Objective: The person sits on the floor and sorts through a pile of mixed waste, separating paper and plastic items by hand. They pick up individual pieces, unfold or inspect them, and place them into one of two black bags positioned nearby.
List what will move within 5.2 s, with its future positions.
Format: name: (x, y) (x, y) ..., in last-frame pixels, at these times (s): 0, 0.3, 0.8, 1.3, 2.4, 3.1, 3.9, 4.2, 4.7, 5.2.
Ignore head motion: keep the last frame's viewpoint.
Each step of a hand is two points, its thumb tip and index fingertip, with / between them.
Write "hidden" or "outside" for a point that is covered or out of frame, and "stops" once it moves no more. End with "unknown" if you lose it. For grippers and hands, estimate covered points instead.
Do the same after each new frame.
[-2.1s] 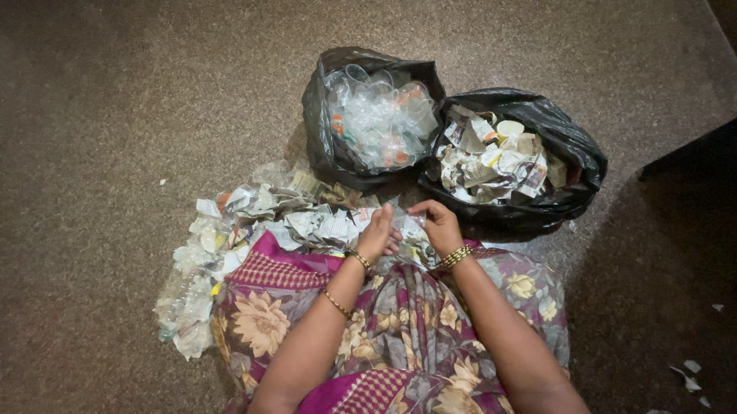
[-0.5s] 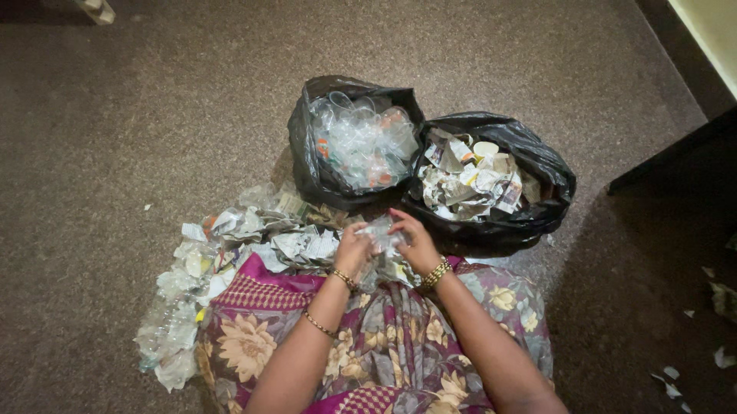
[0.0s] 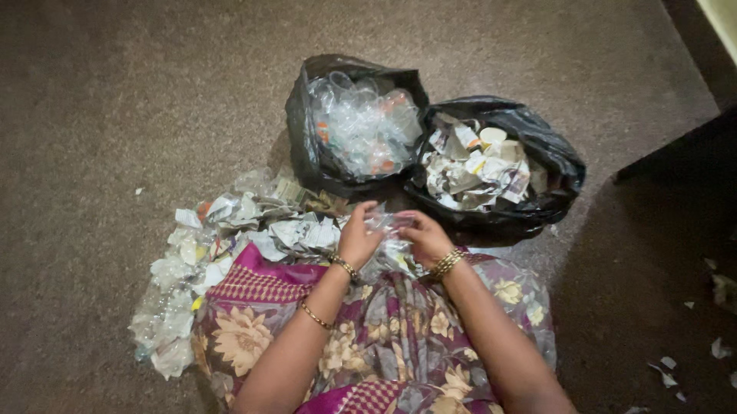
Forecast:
clear plastic container piece: (387, 223) (413, 204) (386, 92) hidden hidden hidden hidden hidden hidden hidden
white printed paper scrap: hidden hidden hidden hidden (361, 236) (395, 241) (395, 223) (413, 212) (389, 227) (389, 228)
left hand: (384, 232)/(373, 205) (369, 209)/(363, 187) (347, 179)/(341, 166) (338, 179)/(335, 164) (331, 187)/(327, 178) (387, 238)/(394, 208) (378, 237)/(377, 230) (371, 258)/(371, 250) (389, 233)/(372, 206) (375, 218)/(369, 227)
right hand: (399, 229)/(395, 214) (429, 202)/(430, 189) (398, 98)/(390, 74) (340, 137)/(338, 130) (357, 238)/(357, 215) (400, 238)/(391, 239) (408, 217)/(402, 214) (423, 209)/(416, 205) (397, 224)/(391, 220) (406, 214)/(404, 213)

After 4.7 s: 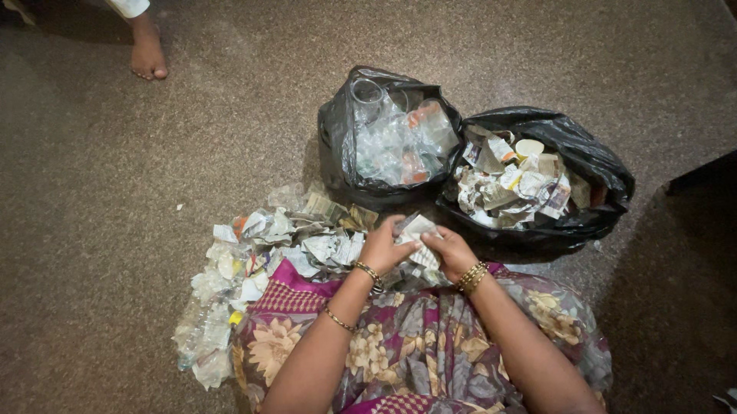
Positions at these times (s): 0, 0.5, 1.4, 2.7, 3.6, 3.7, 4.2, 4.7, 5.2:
white printed paper scrap: (418, 238) (418, 239) (423, 224) (400, 209) (428, 241) (419, 226) (416, 225) (412, 220) (408, 233)
left hand: (418, 245)/(401, 218) (403, 229)/(398, 239) (413, 237)/(415, 230) (387, 216)/(397, 218) (416, 242)/(414, 246) (406, 233)/(410, 236) (410, 241)/(410, 238) (403, 232)/(404, 232) (396, 228)/(394, 224)
right hand: (426, 235)/(419, 231) (435, 225)/(433, 224) (416, 247)/(407, 244) (465, 208)/(451, 210) (458, 210)/(459, 210) (470, 208)/(468, 209) (413, 242)/(408, 240) (465, 208)/(454, 208) (416, 236)/(415, 229)

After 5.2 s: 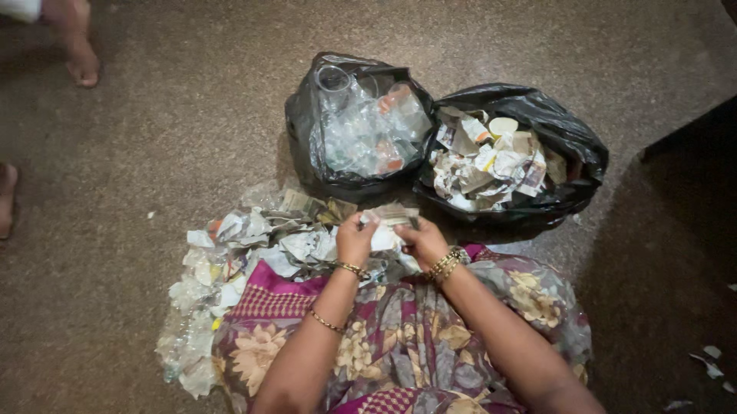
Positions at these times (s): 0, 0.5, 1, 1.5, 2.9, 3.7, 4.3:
white printed paper scrap: (389, 225) (408, 223) (459, 124) hidden hidden hidden hidden
yellowish newspaper scrap with pictures: (339, 209) (339, 209) hidden hidden (404, 215) (419, 218) (402, 200)
left hand: (377, 221)/(374, 218) (386, 223)/(384, 212) (352, 195)/(352, 191) (318, 184)/(318, 180) (403, 225)/(401, 218) (408, 239)/(405, 231) (389, 224)/(387, 210)
right hand: (397, 228)/(396, 221) (421, 213)/(415, 206) (454, 151)/(454, 133) (460, 149)/(468, 141) (431, 210)/(418, 208) (422, 213)/(419, 206) (447, 196)/(431, 203)

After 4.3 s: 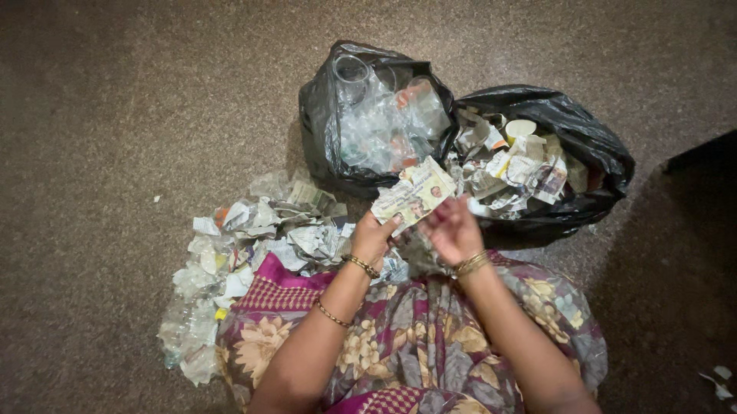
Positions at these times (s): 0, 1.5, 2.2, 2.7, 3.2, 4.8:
yellowish newspaper scrap with pictures: (413, 195) (426, 216) (413, 232) (405, 214) (417, 232) hidden
left hand: (399, 219)/(397, 205) (413, 234)/(412, 221) (411, 230)/(399, 217) (388, 209)/(384, 204) (413, 230)/(407, 218) (492, 228)/(491, 224)
right hand: (461, 195)/(444, 201) (416, 223)/(411, 216) (438, 205)/(438, 202) (448, 199)/(439, 191) (426, 224)/(422, 203) (504, 173)/(523, 172)

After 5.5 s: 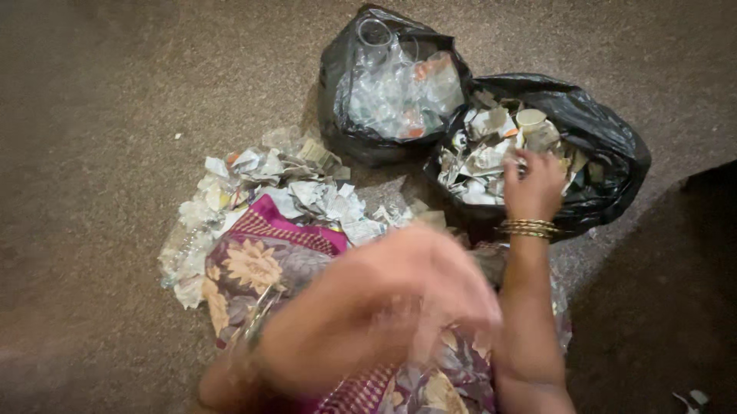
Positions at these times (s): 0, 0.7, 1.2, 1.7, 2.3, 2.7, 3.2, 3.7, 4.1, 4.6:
greenish-white newspaper scrap: hidden (386, 218) (393, 208) (414, 188) (399, 187) (401, 195) (412, 173) (402, 175) (407, 172) (417, 187)
right hand: (502, 163)/(515, 155) (372, 239)/(371, 225) (408, 201)/(403, 197) (415, 191)/(402, 186) (410, 196)/(413, 194) (412, 197)/(417, 195) (423, 188)/(426, 183) (409, 195)/(412, 186) (407, 197)/(411, 188) (431, 185)/(430, 180)

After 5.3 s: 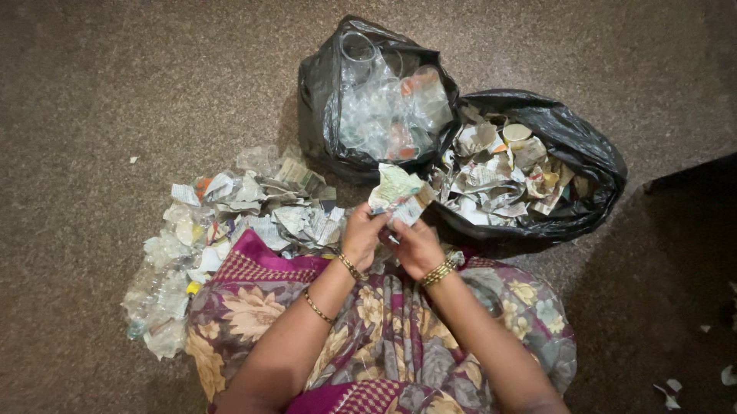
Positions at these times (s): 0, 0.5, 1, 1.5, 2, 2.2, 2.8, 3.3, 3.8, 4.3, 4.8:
greenish-white newspaper scrap: (400, 194) (402, 204) (400, 202) (404, 209) (395, 230) (389, 232) hidden hidden hidden hidden hidden
left hand: (390, 214)/(389, 206) (400, 224)/(398, 208) (395, 220)/(393, 205) (401, 228)/(397, 214) (378, 220)/(383, 212) (379, 221)/(386, 216) outside/(499, 413) outside (404, 234)/(396, 214) (293, 157)/(295, 146) (290, 159)/(291, 162)
right hand: (402, 216)/(397, 211) (423, 205)/(414, 196) (450, 191)/(439, 188) (420, 203)/(415, 196) (406, 217)/(401, 206) (404, 215)/(395, 213) (502, 186)/(493, 192) (500, 180)/(510, 169) (400, 229)/(401, 220) (373, 246)/(376, 240) (380, 245)/(379, 238)

